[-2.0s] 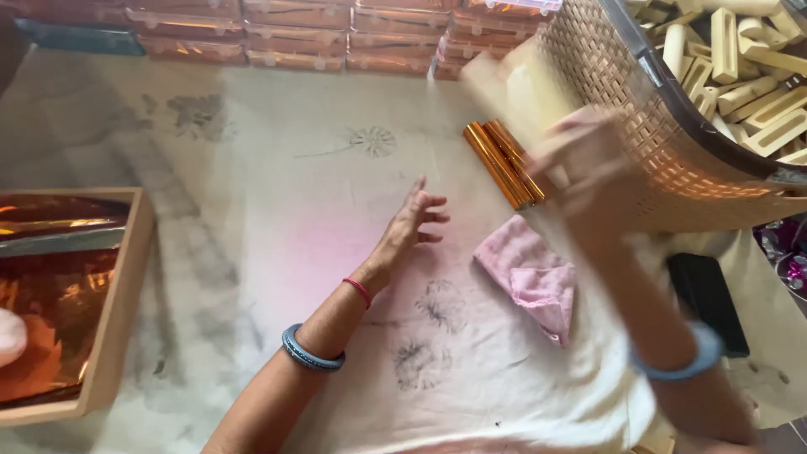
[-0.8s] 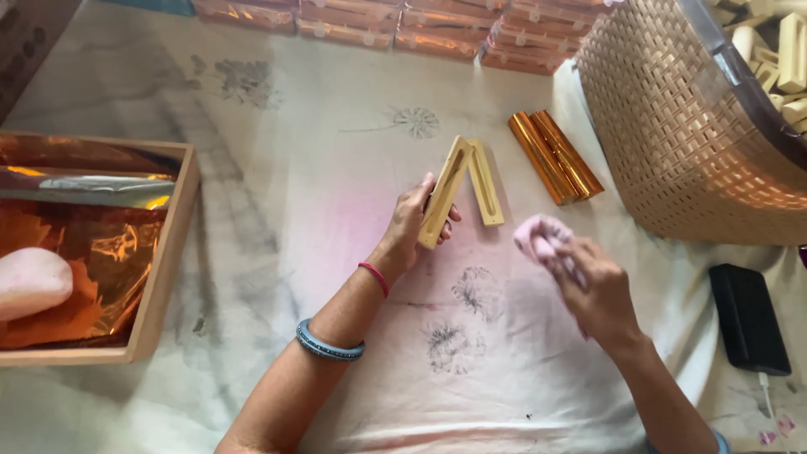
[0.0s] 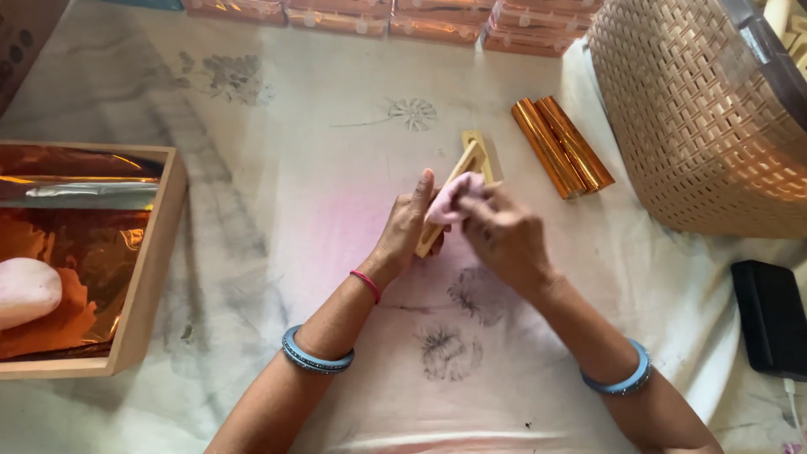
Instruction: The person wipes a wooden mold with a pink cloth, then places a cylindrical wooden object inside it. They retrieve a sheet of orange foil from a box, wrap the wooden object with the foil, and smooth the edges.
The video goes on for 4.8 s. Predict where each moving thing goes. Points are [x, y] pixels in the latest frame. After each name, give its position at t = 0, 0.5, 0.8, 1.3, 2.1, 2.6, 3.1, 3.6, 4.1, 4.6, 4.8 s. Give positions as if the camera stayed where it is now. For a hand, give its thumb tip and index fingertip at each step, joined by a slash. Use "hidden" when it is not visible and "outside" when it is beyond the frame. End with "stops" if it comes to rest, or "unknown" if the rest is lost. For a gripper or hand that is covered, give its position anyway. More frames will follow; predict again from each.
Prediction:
slotted wooden mold with a dark crack line: [449, 198] [448, 196] [442, 191] [467, 216] [495, 204] [494, 202] [489, 200] [485, 193] [483, 196] [476, 193] [477, 194]
pink cloth: [459, 202] [450, 233] [439, 248] [511, 174] [485, 223] [490, 227] [513, 234] [469, 258] [504, 238] [494, 238] [504, 236]
left hand: [426, 173]/[456, 206] [426, 172]/[460, 187] [415, 170]/[451, 178] [438, 180]/[476, 210] [465, 206]/[474, 204] [468, 227]/[466, 197] [464, 226]/[458, 196] [461, 224]/[462, 195] [467, 229]/[465, 185] [463, 236]/[464, 191] [466, 239]/[469, 189]
right hand: [460, 224]/[453, 204] [452, 249]/[440, 218] [439, 273]/[425, 247] [493, 185]/[502, 160] [485, 195]/[488, 182] [489, 196]/[496, 191] [507, 191]/[514, 180] [470, 234]/[462, 223] [508, 197]/[508, 176] [491, 202]/[486, 192] [505, 199]/[497, 173]

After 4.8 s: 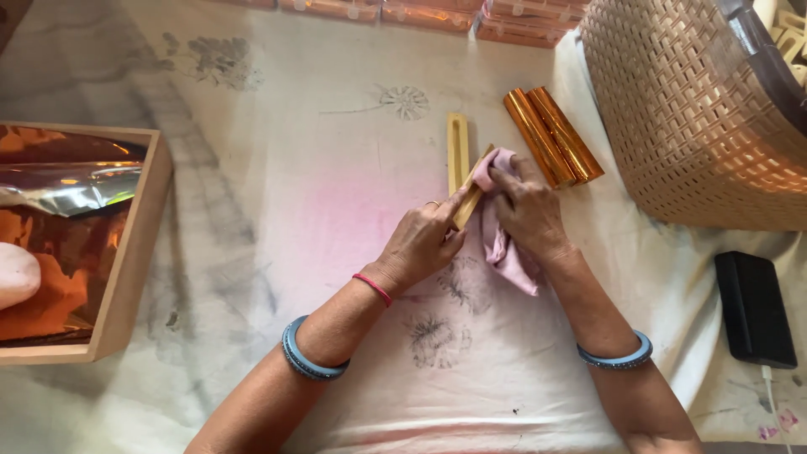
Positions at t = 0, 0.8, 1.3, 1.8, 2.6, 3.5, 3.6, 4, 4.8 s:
slotted wooden mold with a dark crack line: [473, 187] [469, 189] [466, 190] [473, 187] [473, 193] [477, 170] [483, 173] [465, 197] [426, 169]
pink cloth: [501, 227] [499, 233] [484, 236] [460, 243] [488, 230] [447, 242] [459, 238] [487, 216] [435, 232]
left hand: [461, 231]/[465, 181] [437, 181]/[452, 210] [441, 190]/[446, 207] [425, 185]/[443, 194] [452, 198]/[464, 185] [422, 174]/[461, 192] [430, 181]/[456, 215] [424, 178]/[465, 199] [412, 167]/[434, 174]
right hand: [501, 192]/[493, 166] [501, 180]/[501, 168] [479, 186]/[475, 163] [456, 211]/[456, 176] [507, 174]/[510, 154] [453, 227]/[440, 209] [465, 214]/[452, 195] [500, 182]/[494, 152] [452, 245]/[434, 226]

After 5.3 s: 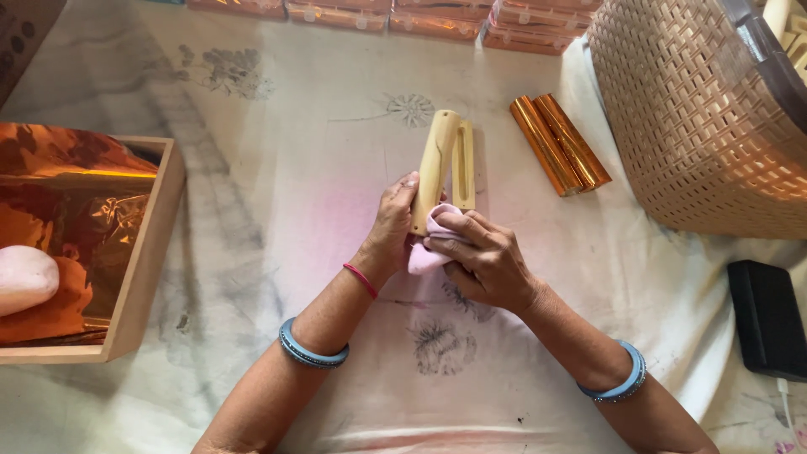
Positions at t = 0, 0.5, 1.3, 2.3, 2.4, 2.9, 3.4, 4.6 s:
slotted wooden mold with a dark crack line: [432, 173] [445, 176] [474, 223] [466, 210] [461, 207] [474, 206] [473, 204] [466, 228]
pink cloth: [434, 240] [434, 247] [497, 241] [488, 252] [485, 257] [505, 261] [494, 267] [491, 253]
left hand: [414, 171]/[435, 184] [420, 171]/[448, 189] [488, 236]/[477, 235] [471, 203]/[483, 213] [464, 197]/[476, 211] [475, 210]/[477, 214] [475, 209]/[479, 204] [462, 198]/[489, 206]
right hand: [452, 256]/[430, 238] [439, 255]/[428, 233] [513, 186]/[506, 169] [498, 195]/[493, 182] [480, 208]/[477, 195] [506, 187]/[506, 194] [490, 193]/[478, 200] [498, 187]/[503, 182]

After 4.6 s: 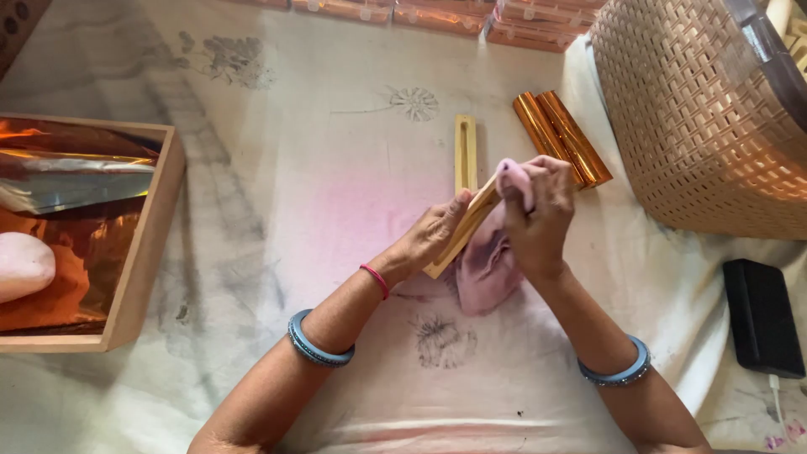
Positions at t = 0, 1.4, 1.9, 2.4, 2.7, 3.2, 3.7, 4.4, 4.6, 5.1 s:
slotted wooden mold with a dark crack line: [467, 224] [456, 210] [457, 209] [456, 211] [452, 204] [445, 195] [442, 186] [454, 212] [452, 208] [456, 218]
pink cloth: [492, 250] [480, 239] [489, 235] [485, 240] [475, 245] [451, 245] [435, 250] [477, 202] [466, 204] [490, 221]
left hand: [463, 194]/[489, 203] [457, 187]/[475, 182] [461, 188]/[477, 178] [461, 189]/[477, 180] [452, 185]/[469, 175] [438, 176]/[454, 166] [434, 168]/[455, 167] [450, 176]/[473, 208] [437, 172]/[470, 189] [468, 199]/[476, 221]
right hand: [499, 184]/[505, 178] [467, 215]/[469, 194] [480, 199]/[481, 175] [483, 203]/[475, 189] [465, 223]/[449, 212] [450, 254]/[437, 248] [443, 264]/[430, 260] [479, 200]/[474, 175] [463, 213]/[454, 193] [496, 190]/[490, 170]

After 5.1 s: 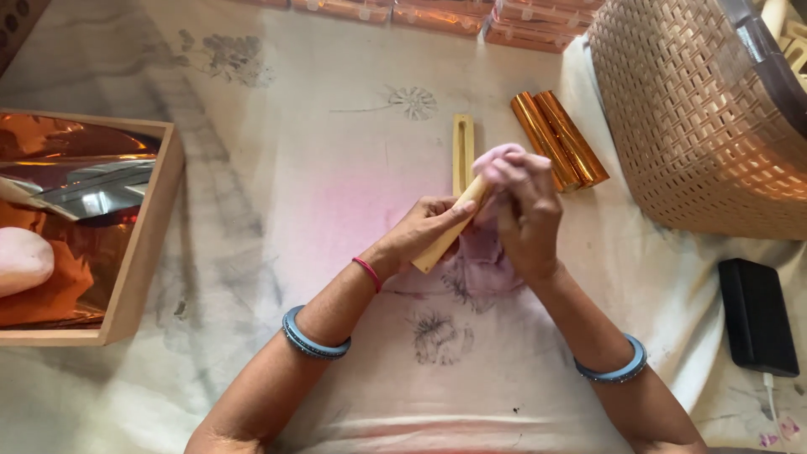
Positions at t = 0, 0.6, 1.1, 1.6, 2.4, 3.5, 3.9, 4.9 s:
slotted wooden mold with a dark crack line: [455, 218] [447, 200] [434, 210] [439, 220] [425, 199] [327, 182] stops
slotted wooden mold: [463, 158] [463, 158] [463, 158] [463, 158] [463, 158] [473, 159] [462, 189] [449, 192]
pink cloth: [489, 221] [461, 212] [479, 222] [479, 214] [482, 239] [505, 230] [500, 229] [476, 245]
left hand: [468, 199]/[475, 221] [441, 177]/[460, 186] [444, 175]/[455, 177] [446, 182]/[467, 197] [429, 165]/[443, 183] [475, 195]/[457, 171] [432, 221]/[424, 189] [430, 227]/[428, 188]
right hand: [495, 190]/[489, 170] [468, 222]/[449, 209] [479, 205]/[475, 193] [473, 212]/[461, 201] [438, 254]/[415, 238] [535, 177]/[522, 174] [506, 187]/[498, 179] [459, 192]/[462, 188]

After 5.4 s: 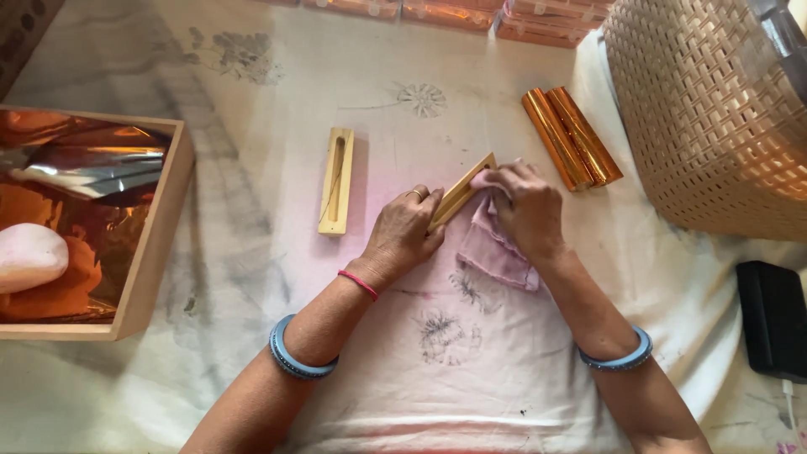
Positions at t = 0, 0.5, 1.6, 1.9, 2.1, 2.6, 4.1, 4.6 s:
pink cloth: [494, 237] [481, 249] [479, 244] [475, 239] [478, 241] [490, 241] stops
left hand: [440, 228]/[438, 188] [439, 227]/[439, 191] [449, 222]/[453, 180] [450, 222]/[455, 183] [454, 224]/[454, 185] [455, 223]/[454, 183] [451, 218]/[444, 175] [447, 221]/[447, 186]
right hand: [489, 187]/[482, 179] [467, 210]/[455, 202] [468, 204]/[457, 195] [461, 205]/[453, 197] [465, 202]/[458, 193] [488, 184]/[494, 185] [489, 192]/[487, 173] [493, 188]/[490, 173]

